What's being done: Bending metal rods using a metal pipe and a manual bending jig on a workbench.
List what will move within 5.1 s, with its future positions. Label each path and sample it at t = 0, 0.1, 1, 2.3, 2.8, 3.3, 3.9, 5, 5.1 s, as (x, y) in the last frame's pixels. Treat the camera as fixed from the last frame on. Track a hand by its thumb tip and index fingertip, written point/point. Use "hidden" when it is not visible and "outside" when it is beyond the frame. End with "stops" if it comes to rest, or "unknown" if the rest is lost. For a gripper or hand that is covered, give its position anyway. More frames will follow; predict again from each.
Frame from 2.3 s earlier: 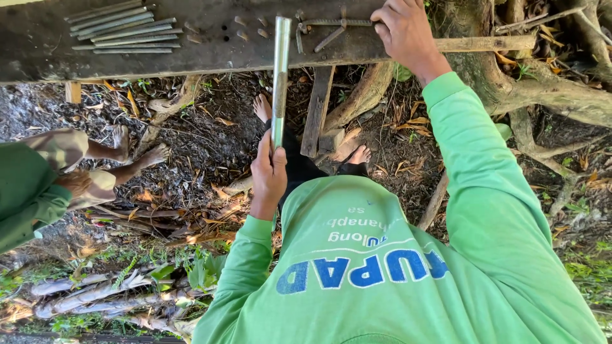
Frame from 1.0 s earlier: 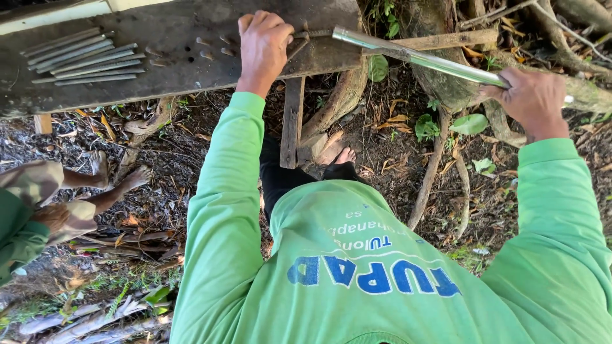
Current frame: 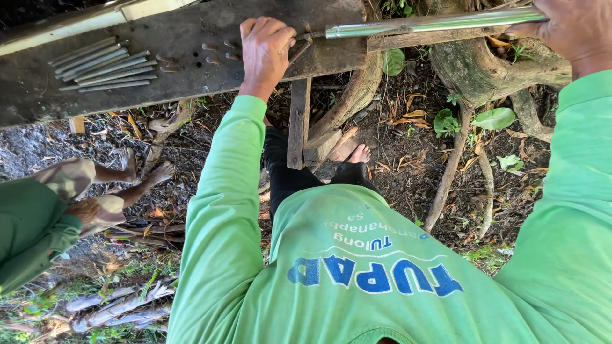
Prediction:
shiny metal pipe: (449, 22) (448, 24) (456, 28) hidden (435, 31) (427, 35) (431, 9) (431, 25) (432, 26)
bent rebar rod: (306, 35) (306, 35) (302, 36) (274, 35) (273, 30) (274, 34) (276, 23) (283, 31) (282, 31)
left hand: (295, 35)/(293, 34) (294, 34)/(292, 33) (294, 33)/(293, 34) (251, 46)/(250, 53) (250, 50)/(245, 63) (252, 53)/(246, 63) (258, 48)/(248, 49) (263, 54)/(251, 57) (264, 54)/(252, 57)
right hand: (521, 38)/(544, 15) (518, 42)/(548, 22) (494, 47)/(521, 32) unknown

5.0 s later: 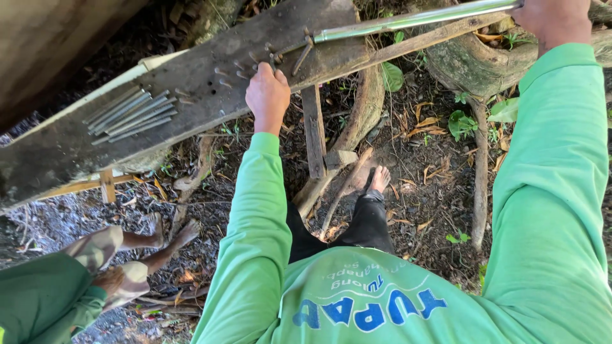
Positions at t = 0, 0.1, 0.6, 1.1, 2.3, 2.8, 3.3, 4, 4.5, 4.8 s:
shiny metal pipe: (426, 17) (426, 17) (425, 27) hidden (415, 100) (417, 111) (474, 162) (406, 138) (400, 141) (396, 148)
bent rebar rod: (295, 46) (293, 47) (296, 49) hidden (302, 65) (307, 65) (337, 54) (391, 35) (407, 31) (419, 36)
left hand: (280, 70)/(271, 76) (281, 70)/(271, 75) (281, 70)/(272, 76) (282, 32)/(275, 43) (469, 130)/(470, 114) (461, 142)/(461, 127) (461, 158)/(464, 146) (431, 188)/(427, 187) (434, 209)/(427, 206) (432, 224)/(429, 223)

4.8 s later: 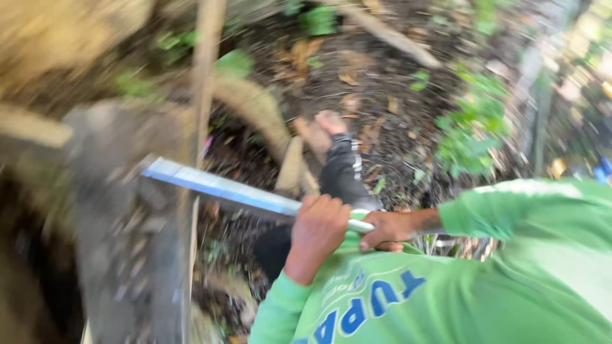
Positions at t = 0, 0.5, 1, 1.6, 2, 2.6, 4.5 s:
shiny metal pipe: (258, 198) (264, 184) (261, 189) (240, 177) (254, 187) (240, 179) (181, 179)
bent rebar rod: (134, 166) (151, 153) (155, 157) (100, 216) (66, 252) (90, 265) hidden
left hand: (342, 216)/(339, 220) (344, 225)/(339, 229) (346, 232)/(343, 235) (330, 230)/(325, 231) (240, 244)/(226, 237) (74, 287)/(80, 290) outside
right hand: (362, 247)/(375, 245) (357, 263)/(371, 264) (343, 264)/(355, 263) (335, 256)/(341, 255) (345, 226)/(358, 224) (335, 208)/(343, 208) (303, 210)/(308, 208)

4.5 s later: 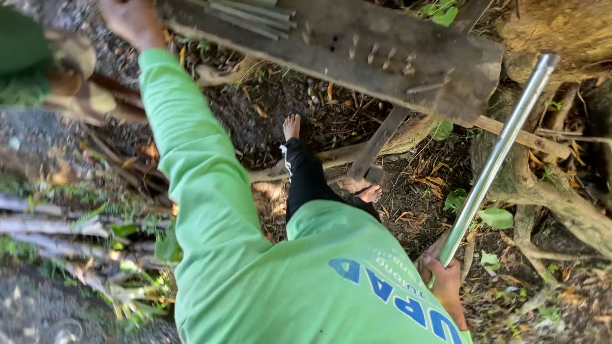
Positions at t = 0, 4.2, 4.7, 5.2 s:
shiny metal pipe: (497, 162) (499, 199) (492, 189) (508, 173)
right hand: (426, 261)/(431, 269) (470, 284)/(474, 294) (485, 274)/(487, 280) (549, 256)/(557, 275)

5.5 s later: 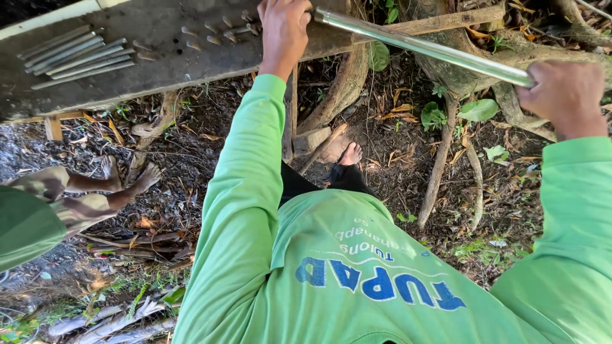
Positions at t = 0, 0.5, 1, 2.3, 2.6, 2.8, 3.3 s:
shiny metal pipe: (426, 48) (436, 4) outside (460, 12) outside stops
short rebar rod: (252, 29) (253, 31) (285, 25) hidden hidden (286, 18) (284, 17)
left hand: (308, 10)/(309, 9) (307, 13)/(307, 10) (271, 28)/(269, 23) unknown
right hand: (525, 80)/(543, 92) (557, 11)/(560, 14) outside (527, 17)/(527, 17) (514, 9)/(522, 9) (513, 1)/outside (501, 2)/outside

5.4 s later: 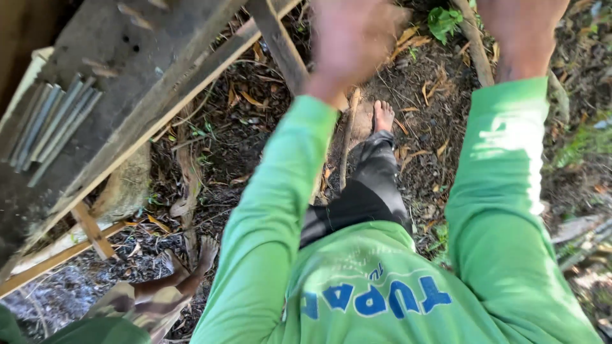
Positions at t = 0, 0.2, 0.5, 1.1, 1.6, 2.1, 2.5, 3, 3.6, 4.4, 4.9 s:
shiny metal pipe: hidden hidden (373, 0) outside (442, 63) (429, 3) (418, 9) outside outside outside outside
left hand: (411, 21)/outside (452, 42)/(451, 9) (425, 59)/(417, 56) (378, 97)/(369, 92) outside outside outside outside outside outside outside
right hand: (484, 14)/(486, 8) (460, 46)/(460, 41) (420, 76)/(426, 79) (362, 140)/(359, 136) (469, 150)/(472, 151) (498, 93)/(497, 83) (497, 98)/(487, 93) (491, 65)/(482, 61) (502, 68)/(502, 68) (494, 45)/(502, 42) (452, 45)/(456, 44)

